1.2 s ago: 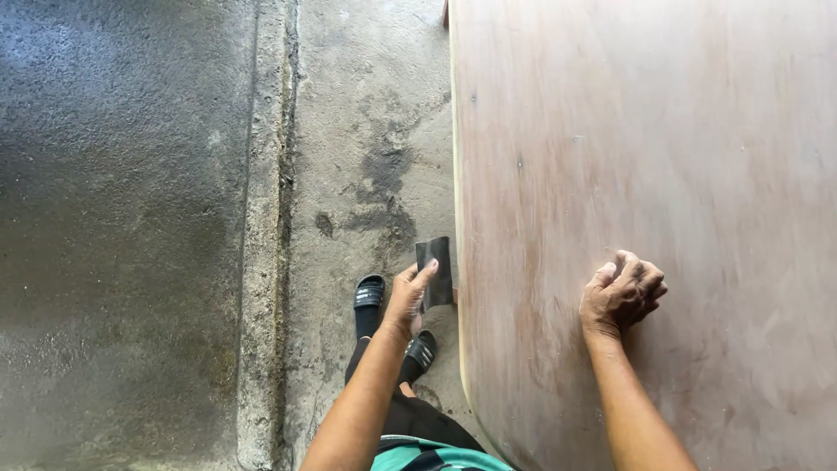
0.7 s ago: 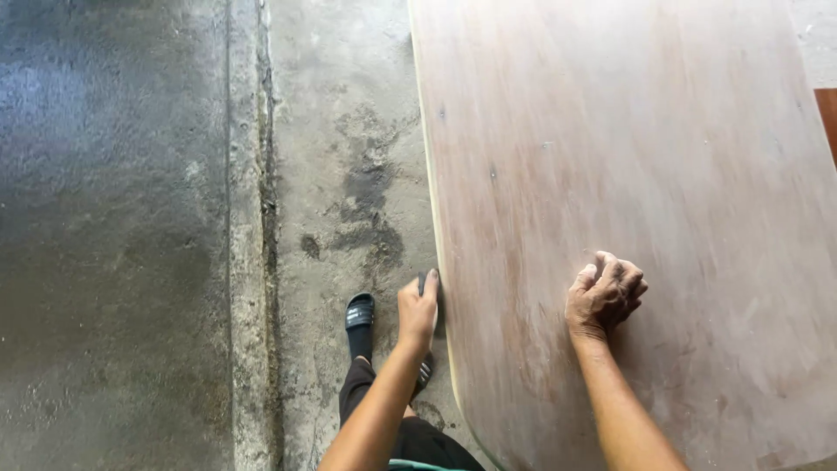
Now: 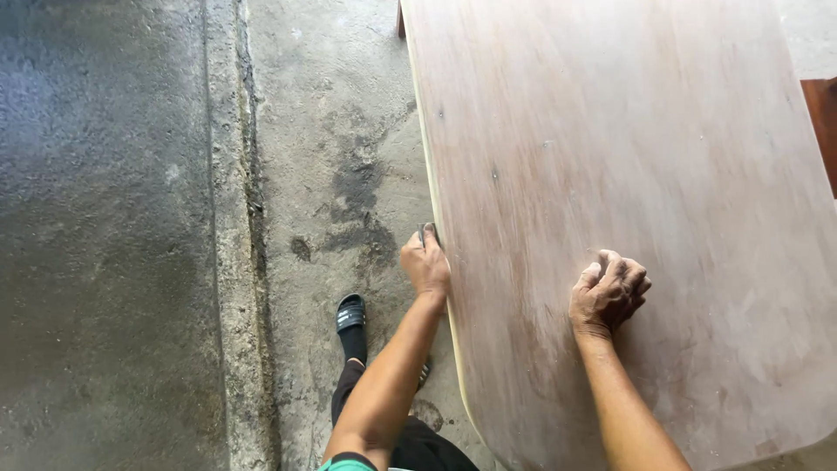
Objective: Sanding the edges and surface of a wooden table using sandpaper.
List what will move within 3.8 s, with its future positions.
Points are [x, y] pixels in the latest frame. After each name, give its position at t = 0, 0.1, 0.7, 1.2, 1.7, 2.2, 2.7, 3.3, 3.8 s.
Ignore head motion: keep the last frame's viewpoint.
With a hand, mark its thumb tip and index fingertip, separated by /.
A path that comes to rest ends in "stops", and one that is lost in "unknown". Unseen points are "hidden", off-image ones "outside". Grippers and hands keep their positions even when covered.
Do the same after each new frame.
folded dark sandpaper piece: [426, 235] [428, 251] [437, 304] [434, 300] [427, 254] [416, 171] [409, 134] [414, 185] [414, 168]
left hand: [428, 233]/[436, 251] [430, 245]/[437, 263] [437, 288]/[443, 301] [434, 283]/[444, 300] [425, 238]/[435, 256] [415, 158]/[426, 179] [409, 122]/[419, 145] [413, 162]/[424, 185] [412, 150]/[422, 175]
right hand: [593, 267]/[604, 255] [595, 268]/[604, 255] [596, 267]/[604, 258] [595, 267]/[603, 256] [534, 160]/[557, 145] [551, 115]/[577, 103] [555, 114]/[581, 102] stops

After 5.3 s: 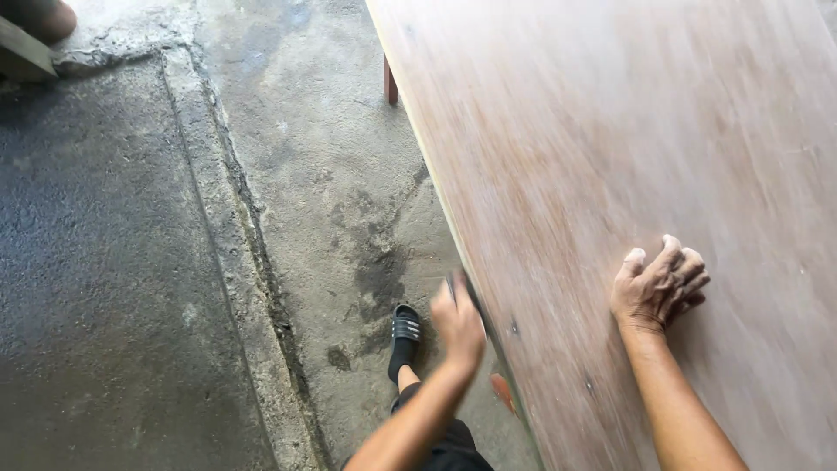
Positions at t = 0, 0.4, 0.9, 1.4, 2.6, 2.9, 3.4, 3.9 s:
folded dark sandpaper piece: [459, 287] [423, 185] [408, 155] [409, 153] [371, 48] [401, 134] [397, 121] [404, 136]
left hand: [455, 270]/[470, 289] [426, 181]/[440, 204] [411, 149]/[427, 169] [413, 149]/[422, 171] [373, 43]/[391, 71] [398, 112]/[415, 139] [391, 95]/[407, 122] [400, 108]/[410, 140]
right hand: [633, 253]/[663, 243] [598, 177]/[628, 164] [556, 139]/[585, 119] [559, 142]/[588, 119] [556, 140]/[596, 119] stops

